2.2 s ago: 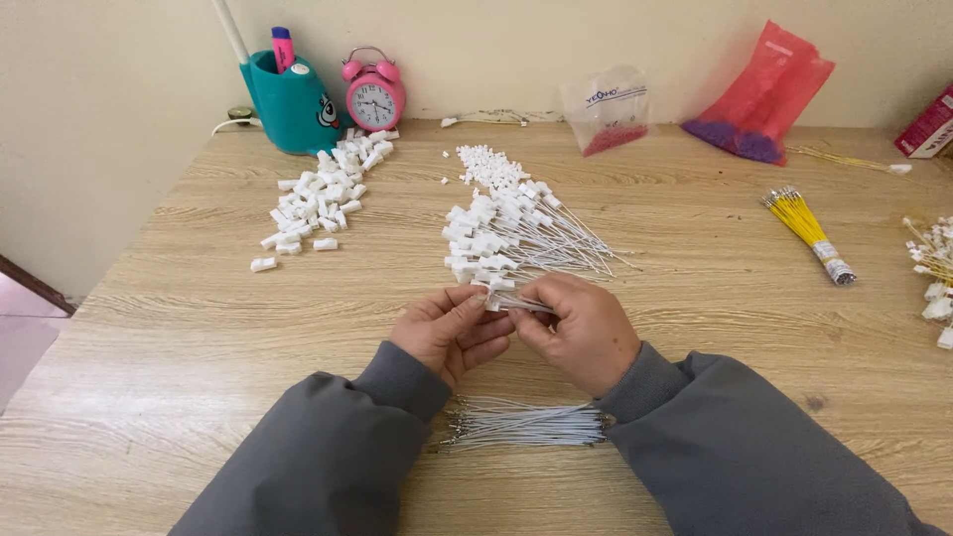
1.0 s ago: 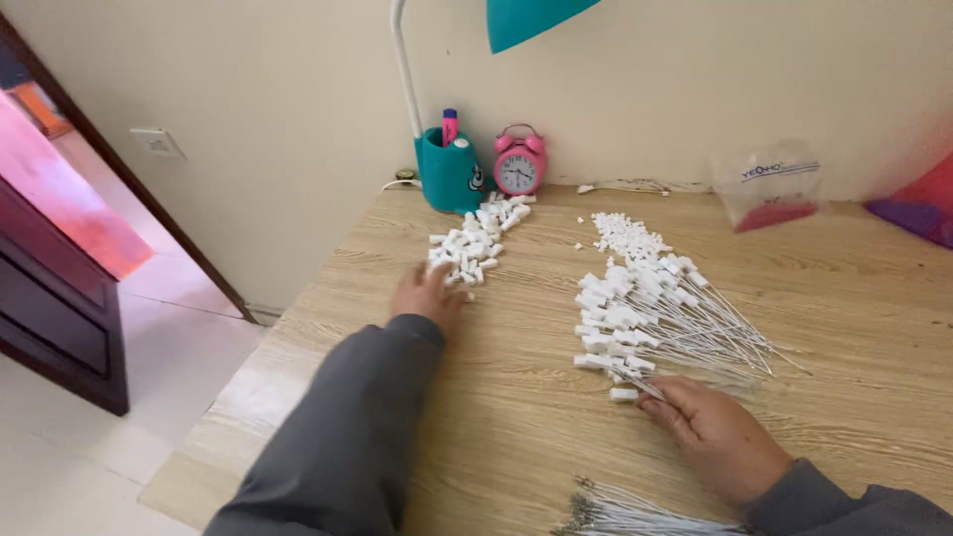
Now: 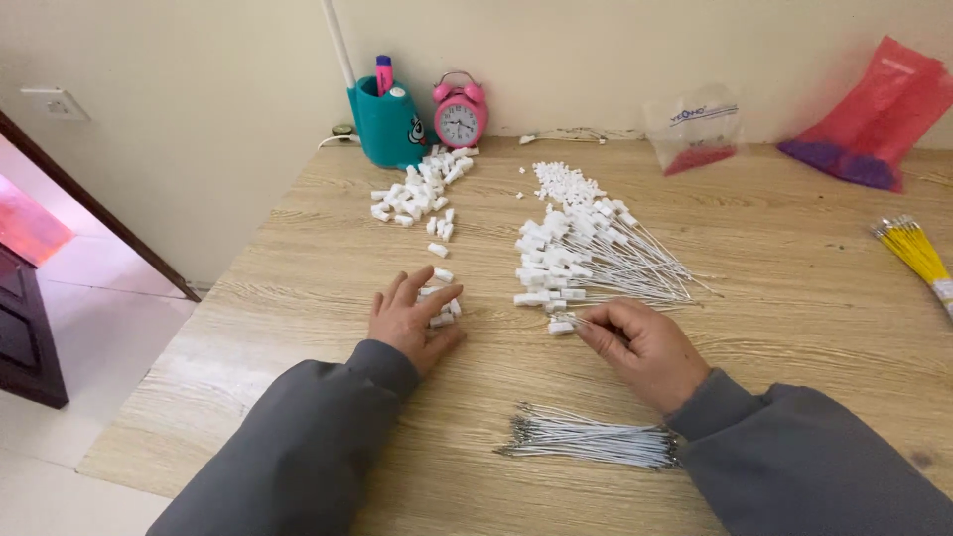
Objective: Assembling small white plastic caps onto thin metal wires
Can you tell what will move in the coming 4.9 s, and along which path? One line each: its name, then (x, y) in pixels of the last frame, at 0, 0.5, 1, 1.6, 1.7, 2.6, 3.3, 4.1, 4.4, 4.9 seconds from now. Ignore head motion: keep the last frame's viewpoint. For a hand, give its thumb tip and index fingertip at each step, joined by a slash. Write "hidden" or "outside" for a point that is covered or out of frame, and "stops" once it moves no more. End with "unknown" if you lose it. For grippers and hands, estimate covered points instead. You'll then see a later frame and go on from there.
bunch of thin white wires: (581, 320) (592, 325) (596, 321) (594, 319) (594, 320) (603, 324) (602, 324) (588, 332) (585, 332) (580, 321)
handful of white plastic caps: (444, 308) (459, 307) (420, 309) stops
white plastic cap: hidden hidden (553, 304) (559, 310) (559, 312) (532, 319) (536, 319) (546, 326) stops
left hand: (457, 338)/(460, 291) (477, 315)/(464, 303) (552, 306)/(549, 300) (555, 315)/(556, 315) (556, 316)/(559, 322) (522, 292)/(533, 307) (523, 294)/(533, 313) (534, 301)/(540, 317) (535, 304)/(541, 318) (537, 295)/(543, 307)
right hand: (581, 327)/(579, 327) (583, 331)/(582, 329) (587, 328)/(586, 328) (580, 326)/(576, 326) (579, 319)/(575, 321) (576, 327)/(578, 327) (578, 329)/(582, 323) (569, 332)/(572, 329) (561, 333)/(565, 331) (562, 328)/(561, 321)

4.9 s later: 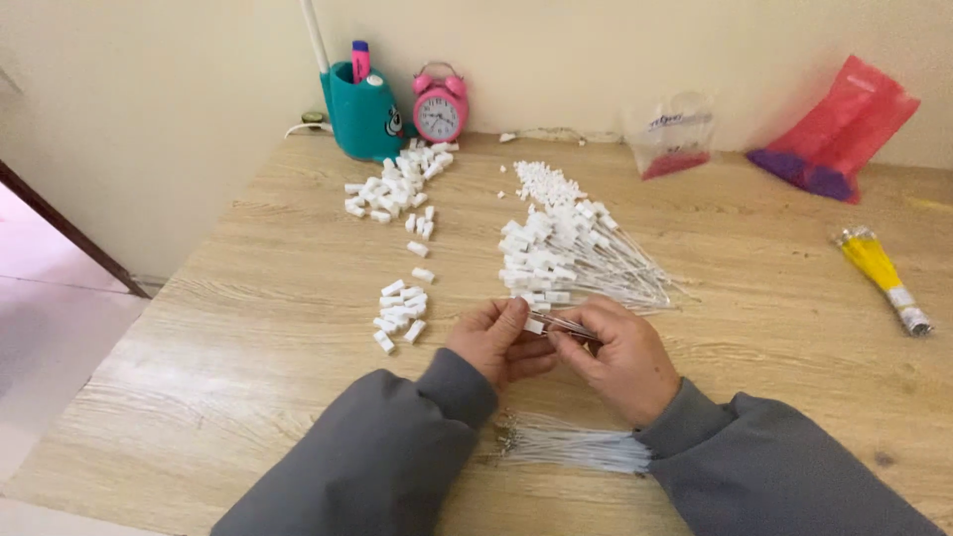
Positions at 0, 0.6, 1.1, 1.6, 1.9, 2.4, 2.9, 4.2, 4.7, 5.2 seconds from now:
bunch of thin white wires: (569, 328) (600, 286) (584, 308) (587, 306) (600, 317) (588, 326) (589, 324) (589, 331) (576, 332) (583, 288)
white plastic cap: hidden hidden (516, 310) (549, 332) (545, 319) (548, 329) (527, 315) (543, 326) stops
left hand: (523, 299)/(527, 311) (426, 283)/(426, 277) (505, 307)/(515, 287) (542, 321)/(543, 315) (534, 315)/(538, 306) (563, 343)/(563, 313) (519, 302)/(518, 313) (537, 308)/(528, 325) (542, 319)/(531, 331) (421, 254)/(418, 237)
right hand: (550, 335)/(550, 327) (606, 290)/(593, 291) (578, 308)/(574, 322) (585, 307)/(572, 317) (576, 326)/(577, 317) (565, 326)/(561, 324) (572, 333)/(570, 331) (574, 337)/(567, 332) (561, 336)/(558, 330) (589, 292)/(577, 288)

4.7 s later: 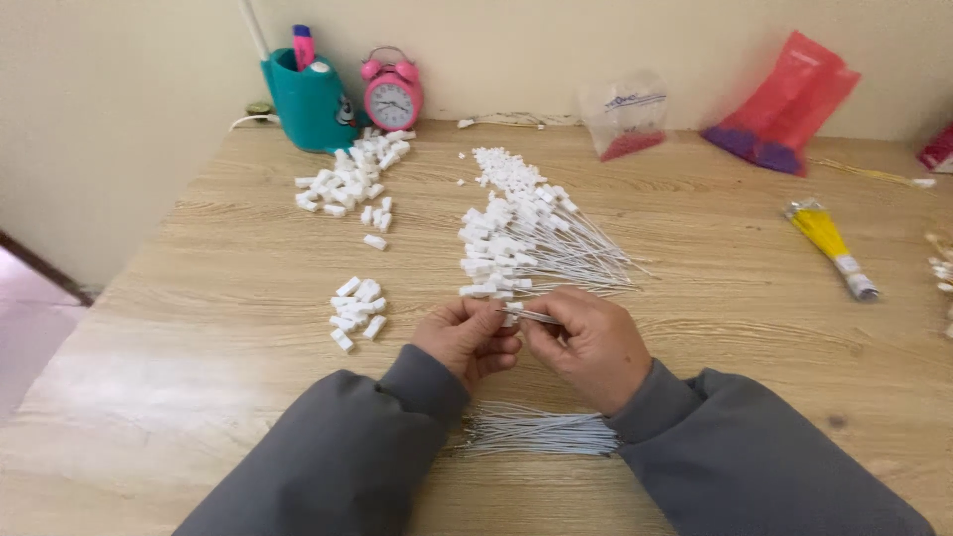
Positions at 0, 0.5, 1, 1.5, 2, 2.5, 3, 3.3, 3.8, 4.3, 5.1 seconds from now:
bunch of thin white wires: (538, 317) (544, 272) (559, 274) (548, 306) (552, 308) (551, 291) (562, 303) (565, 303) (576, 301) (565, 307) (553, 314)
white plastic cap: (375, 241) (372, 241) (437, 270) (523, 309) (520, 307) (523, 306) (502, 296) (504, 299) (508, 307) (511, 311) (514, 319)
left hand: (506, 305)/(496, 319) (382, 246)/(378, 229) (396, 247)/(395, 234) (515, 304)/(513, 295) (512, 303)/(517, 295) (516, 308)/(515, 302) (503, 298)/(505, 275) (508, 308)/(507, 281) (519, 318)/(512, 290) (521, 324)/(521, 299) (522, 328)/(520, 309)
right hand: (522, 322)/(519, 316) (550, 276)/(538, 272) (559, 286)/(554, 290) (540, 315)/(538, 318) (535, 312)/(535, 310) (543, 296)/(545, 302) (537, 312)/(538, 303) (544, 312)/(542, 304) (560, 315)/(563, 306) (555, 316)/(551, 309) (546, 325)/(545, 316)

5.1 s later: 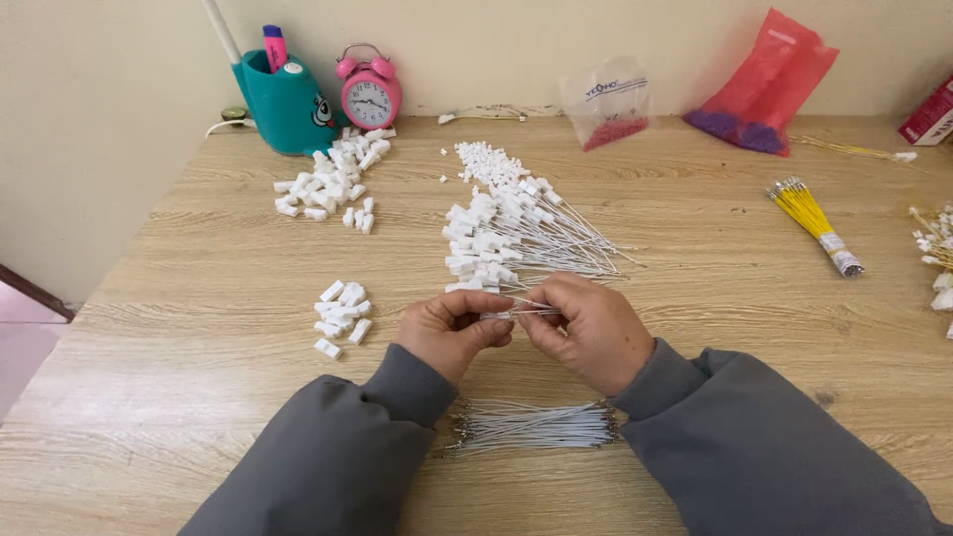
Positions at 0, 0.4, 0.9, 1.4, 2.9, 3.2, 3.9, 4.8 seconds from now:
bunch of thin white wires: (535, 308) (540, 276) (541, 267) (530, 291) (545, 303) stops
left hand: (506, 324)/(503, 304) (396, 308)/(395, 275) (369, 322)/(370, 319) (390, 317)/(400, 311) (468, 283)/(476, 293) (475, 282)/(478, 299) stops
right hand: (528, 320)/(527, 311) (546, 285)/(540, 284) (549, 277)/(542, 276) (533, 295)/(526, 295) (531, 316)/(528, 307) (530, 315)/(528, 305) stops

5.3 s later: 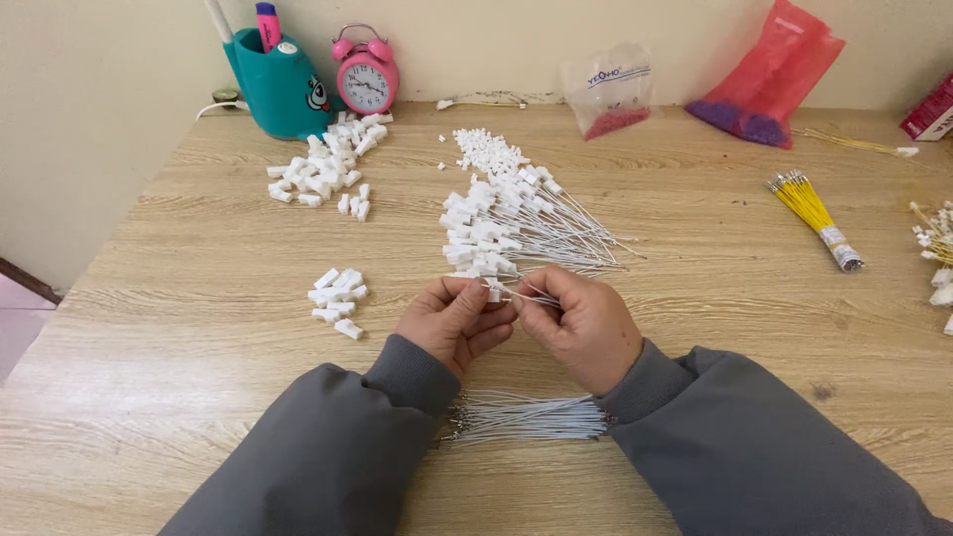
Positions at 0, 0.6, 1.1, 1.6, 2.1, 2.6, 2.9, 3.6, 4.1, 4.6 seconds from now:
bunch of thin white wires: (535, 298) (527, 297) (547, 250) (523, 279) (522, 291) (519, 288) (519, 298) (546, 294) stops
white plastic cap: (493, 292) (496, 293) (495, 313) (495, 313) hidden hidden hidden hidden hidden hidden
white plastic cap: (348, 329) (348, 329) (352, 330) (459, 283) (496, 290) (499, 289) (499, 291) (490, 293) stops
left hand: (482, 282)/(478, 292) (488, 287)/(481, 293) (355, 342)/(359, 312) (465, 300)/(467, 265) (487, 284)/(495, 278) (490, 291)/(495, 288) (488, 293)/(494, 289) (492, 305)/(490, 279) (496, 312)/(496, 285) (498, 310)/(494, 285)
right hand: (520, 307)/(518, 297) (514, 302)/(509, 298) (556, 263)/(544, 254) (534, 285)/(539, 290) (526, 300)/(525, 300) (532, 287)/(526, 300) (526, 300)/(525, 307) (536, 301)/(533, 295) (539, 299)/(540, 294) (533, 296)/(532, 288)

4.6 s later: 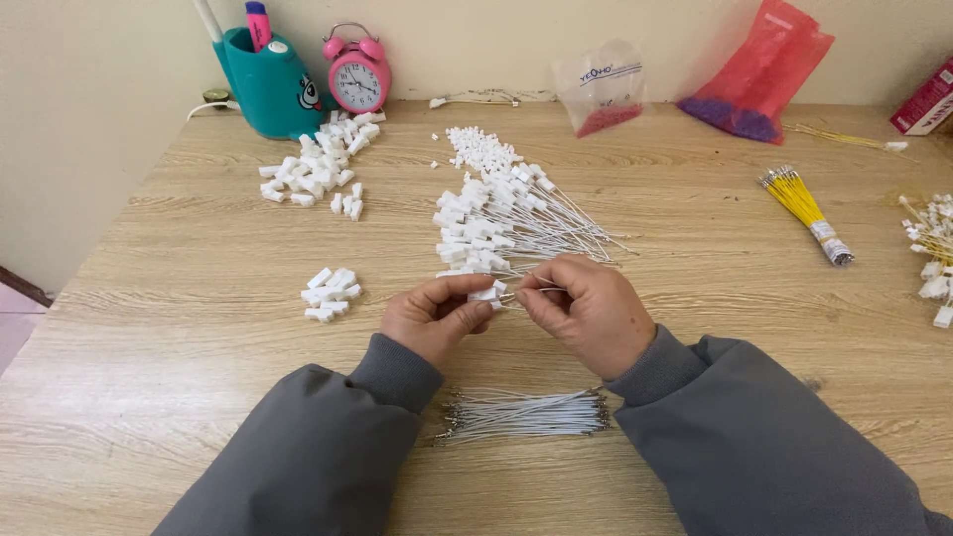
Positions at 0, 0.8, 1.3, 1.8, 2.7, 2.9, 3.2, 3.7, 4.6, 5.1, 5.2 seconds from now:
thin white wire: hidden hidden (516, 276) (536, 268) (507, 296) (507, 297) (508, 303) (506, 302) (507, 308) (543, 309) (550, 309)
left hand: (490, 307)/(486, 282) (498, 307)/(494, 285) (365, 291)/(368, 258) (348, 284)/(347, 273) (467, 300)/(476, 286) (466, 300)/(475, 286) (470, 305)/(479, 291) (468, 304)/(480, 292) (479, 306)/(485, 297) (318, 302)/(307, 284) (321, 315)/(312, 297)
right hand: (525, 291)/(523, 284) (511, 303)/(509, 298) (524, 276)/(516, 277) (542, 272)/(545, 268) (518, 291)/(517, 299) (520, 297)/(519, 304) (518, 303)/(521, 311) (522, 302)/(517, 306) (513, 308)/(513, 310) (499, 342)/(499, 321) (483, 397)/(496, 366)

